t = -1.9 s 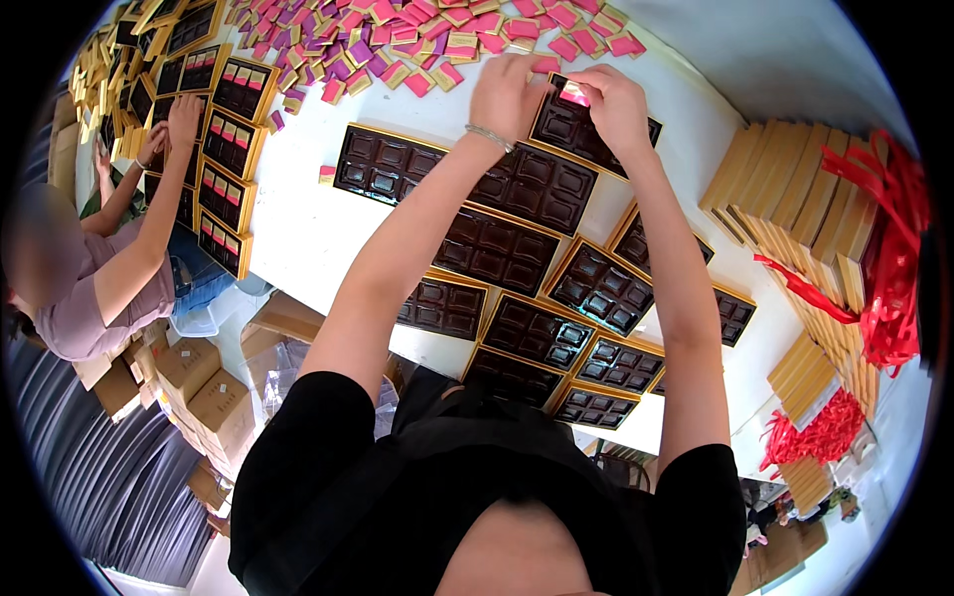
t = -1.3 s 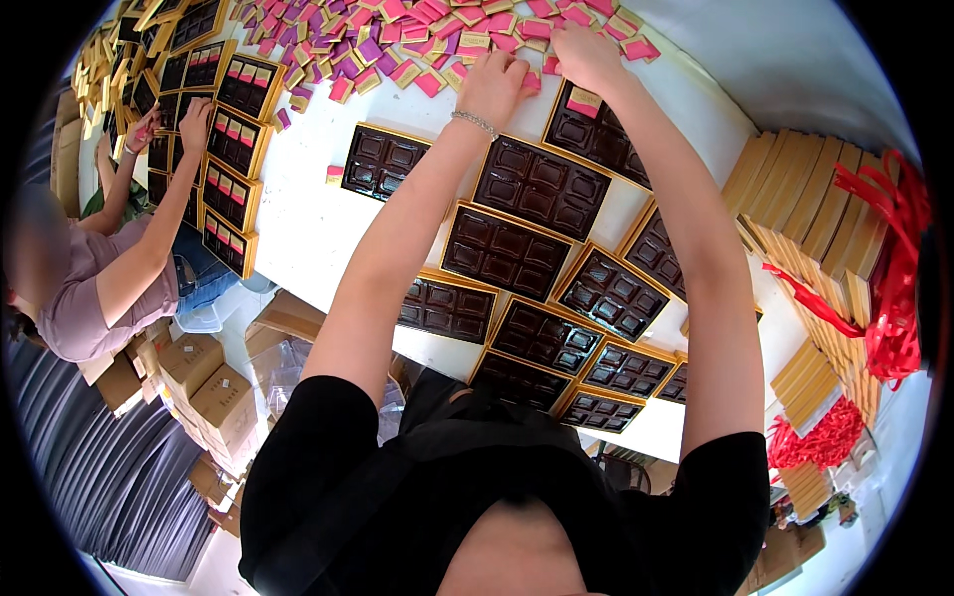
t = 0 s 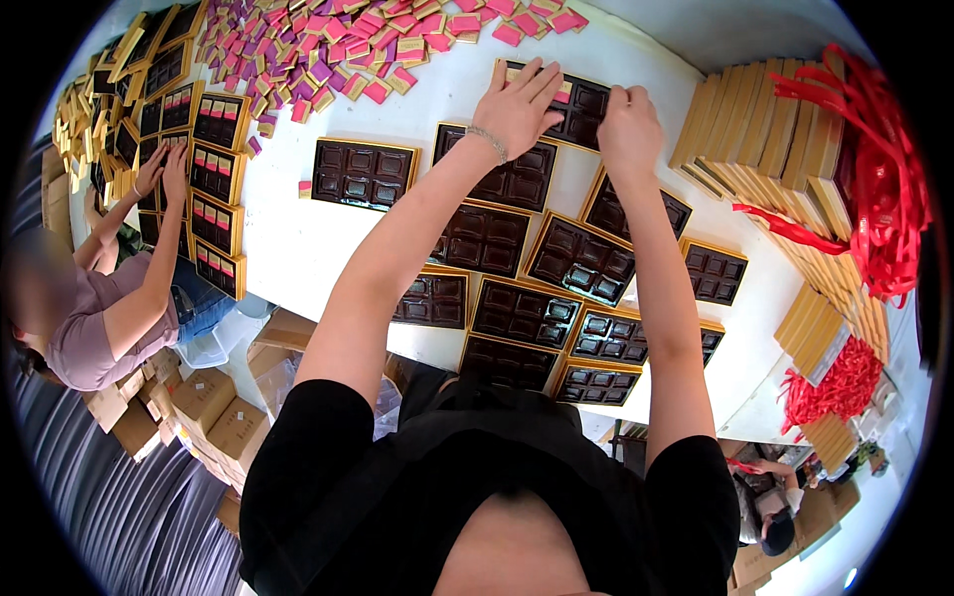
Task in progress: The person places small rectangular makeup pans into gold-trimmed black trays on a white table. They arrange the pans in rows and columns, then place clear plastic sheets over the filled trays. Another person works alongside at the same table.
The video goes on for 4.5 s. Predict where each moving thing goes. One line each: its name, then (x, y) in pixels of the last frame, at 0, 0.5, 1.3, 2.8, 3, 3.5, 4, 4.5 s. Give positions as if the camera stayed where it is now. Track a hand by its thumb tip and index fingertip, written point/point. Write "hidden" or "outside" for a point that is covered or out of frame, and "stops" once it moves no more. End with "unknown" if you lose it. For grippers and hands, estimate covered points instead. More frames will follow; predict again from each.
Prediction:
pink and gold makeup pan: hidden hidden (521, 13) hidden (459, 149) stops
pink and gold makeup pan: hidden hidden (574, 31) (497, 154) stops
pink and gold makeup pan: hidden hidden hidden (544, 56) (540, 49) (589, 104) (533, 159) (527, 162)
pink and gold makeup pan: hidden hidden hidden hidden hidden (485, 70) (389, 160) hidden
left hand: (557, 113)/(558, 75) (562, 126)/(560, 77) (518, 23)/(516, 11) (477, 134)/(477, 95) (505, 38)/(509, 28) (479, 63)/(485, 57) (389, 154)/(377, 154) (428, 196)/(405, 147)
right hand: (611, 112)/(613, 104) (584, 105)/(593, 80) (583, 32)/(576, 25) (537, 116)/(536, 104) (540, 50)/(555, 38) (576, 96)/(577, 85) (533, 150)/(543, 137) (517, 192)/(542, 148)

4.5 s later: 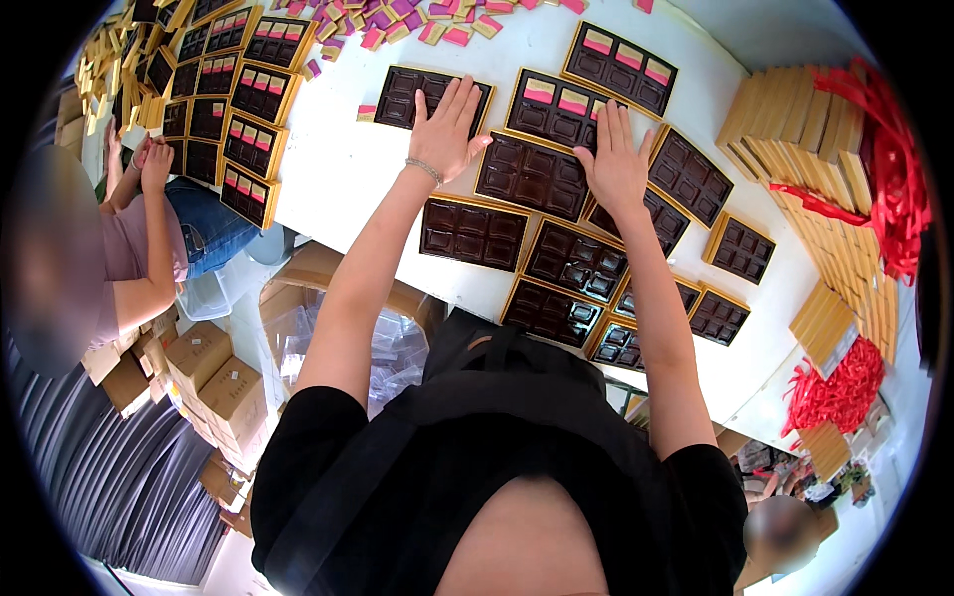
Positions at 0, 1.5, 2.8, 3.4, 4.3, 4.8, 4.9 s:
pink and gold makeup pan: hidden (409, 77) (431, 106) stops
pink and gold makeup pan: (365, 113) hidden (359, 133) (448, 216) (438, 221) stops
left hand: (492, 136)/(475, 87) (409, 108)/(413, 71) (373, 144)/(363, 126) (434, 222)/(457, 203) (439, 103)/(436, 72) (462, 41)/(462, 29) (468, 50)/(475, 41)
right hand: (578, 144)/(606, 107) (444, 88)/(417, 83) (439, 50)/(437, 37) (488, 245)/(471, 230) (523, 75)/(522, 54) (490, 32)/(489, 23) (510, 35)/(503, 25)

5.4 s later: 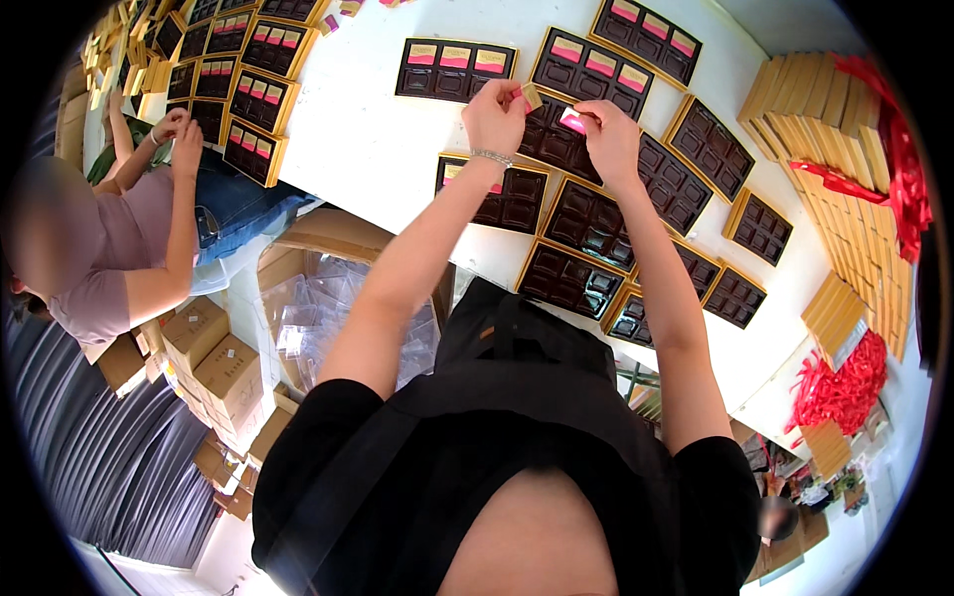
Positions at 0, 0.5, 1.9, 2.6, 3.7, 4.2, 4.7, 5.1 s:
pink and gold makeup pan: hidden hidden (539, 38) (600, 133) stops
pink and gold makeup pan: hidden hidden (602, 42) (662, 153) (648, 158) stops
pink and gold makeup pan: hidden hidden hidden hidden hidden outside (576, 178) (580, 203)
pink and gold makeup pan: hidden hidden hidden hidden hidden outside (650, 194) (601, 215)
left hand: (522, 95)/(515, 87) (537, 121)/(523, 101) (543, 60)/(549, 26) (603, 134)/(583, 122) outside outside (575, 167)/(579, 157) (568, 214)/(579, 194)
right hand: (586, 115)/(580, 107) (585, 100)/(587, 97) (622, 53)/(584, 18) (668, 149)/(662, 139) outside outside (655, 183)/(650, 164) (594, 230)/(605, 206)

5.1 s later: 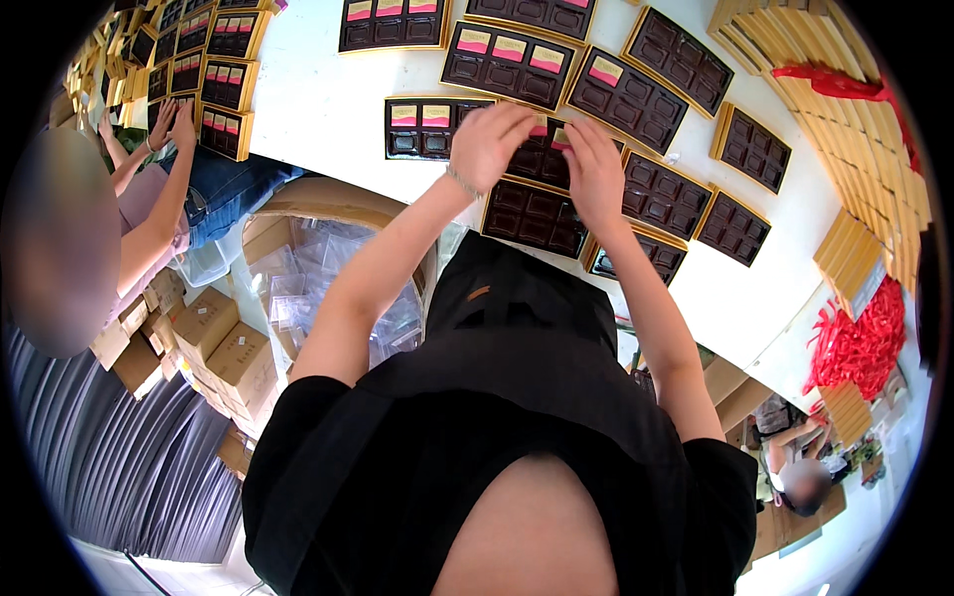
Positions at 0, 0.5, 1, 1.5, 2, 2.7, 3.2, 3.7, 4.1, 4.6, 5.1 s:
pink and gold makeup pan: hidden hidden hidden hidden outside (562, 155) (575, 216) stops
left hand: (527, 141)/(535, 118) (545, 191)/(541, 137) outside outside outside (493, 189)/(508, 172) (506, 206)/(524, 186) (512, 227)/(523, 184) (512, 223)/(514, 170) outside outside
right hand: (559, 155)/(567, 127) (553, 187)/(566, 142) outside outside outside (570, 138)/(578, 130) (569, 228)/(586, 208) (528, 238)/(545, 198) (536, 236)/(552, 192) outside outside

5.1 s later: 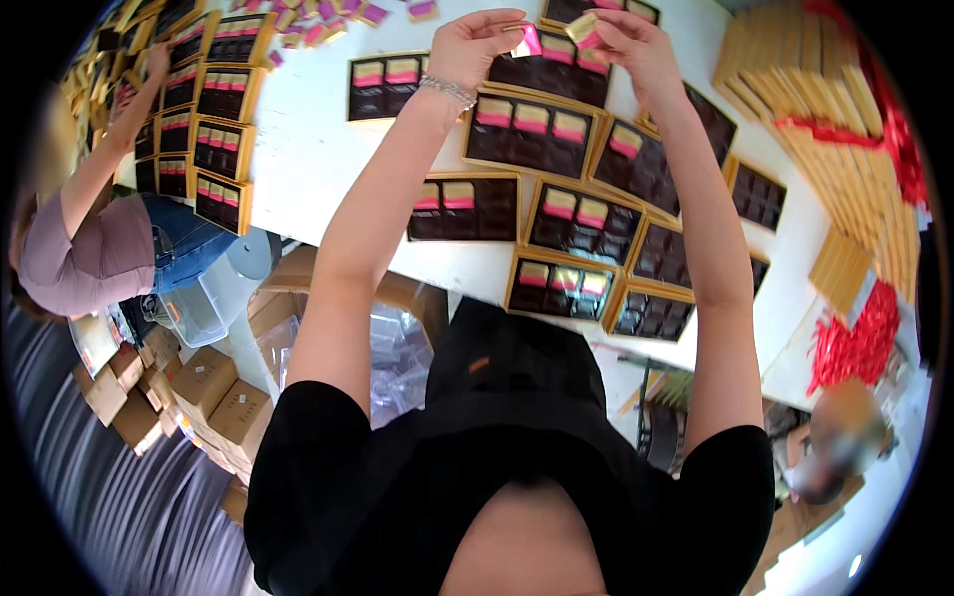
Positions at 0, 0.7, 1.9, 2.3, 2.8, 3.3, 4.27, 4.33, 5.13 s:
pink and gold makeup pan: (523, 40) (658, 163) hidden hidden hidden (657, 165) stops
pink and gold makeup pan: (584, 30) (675, 176) (683, 175) stops
pink and gold makeup pan: hidden hidden hidden hidden (611, 1) (698, 105) (703, 113) stops
pink and gold makeup pan: hidden hidden hidden hidden hidden hidden hidden outside (729, 136)
pink and gold makeup pan: hidden hidden hidden hidden hidden hidden hidden outside (601, 68)
left hand: (522, 43)/(521, 21) (645, 165)/(657, 142) (416, 5)/outside outside outside (669, 125)/(679, 95) outside outside (703, 102)/(715, 96)
right hand: (601, 30)/(591, 20) (681, 179)/(692, 165) (625, 177)/(651, 144) (560, 28)/(550, 7) (610, 17)/(612, 10) (688, 125)/(703, 109) outside outside (737, 137)/(735, 122)

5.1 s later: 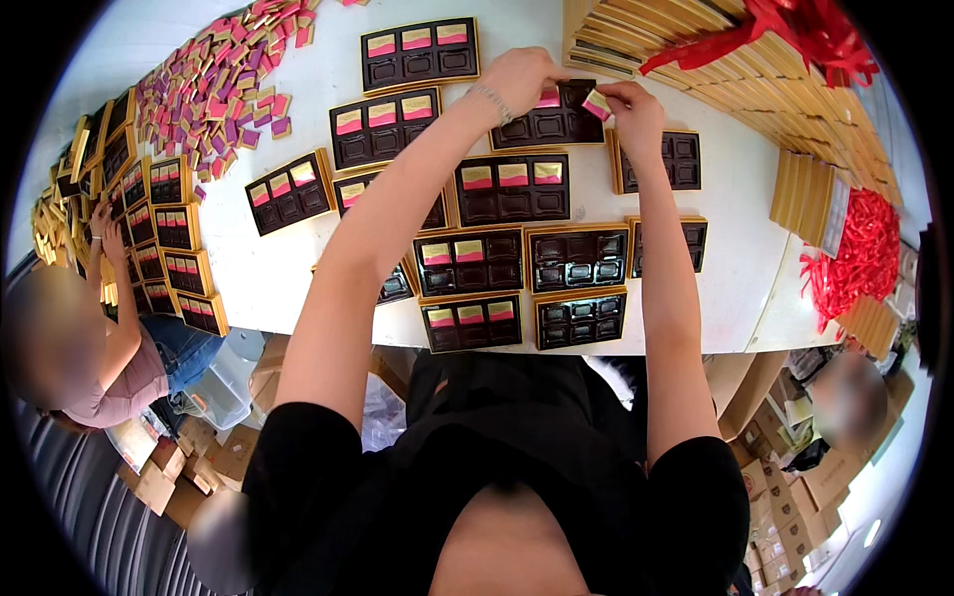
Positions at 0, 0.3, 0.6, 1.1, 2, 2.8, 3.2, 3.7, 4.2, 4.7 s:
pink and gold makeup pan: (428, 105) (474, 139) (533, 186) (497, 250) stops
pink and gold makeup pan: hidden hidden hidden hidden hidden (525, 127) (630, 139) (638, 143) hidden hidden
pink and gold makeup pan: hidden hidden hidden hidden hidden (611, 132) (657, 139) (660, 148) (668, 153) hidden
left hand: (551, 82)/(563, 69) (559, 91)/(565, 69) (536, 175)/(537, 156) (505, 238)/(505, 218) (280, 97)/(275, 80) (507, 124)/(500, 108) (625, 137)/(626, 130) (632, 173)/(632, 138) (449, 65)/(429, 33) (360, 22)/(360, 9)
right hand: (611, 99)/(602, 84) (590, 85)/(580, 75) (557, 116)/(565, 80) (521, 249)/(518, 227) (341, 119)/(316, 112) (611, 125)/(614, 112) (667, 136)/(669, 126) (649, 160)/(655, 134) (597, 117)/(593, 89) (396, 6)/outside

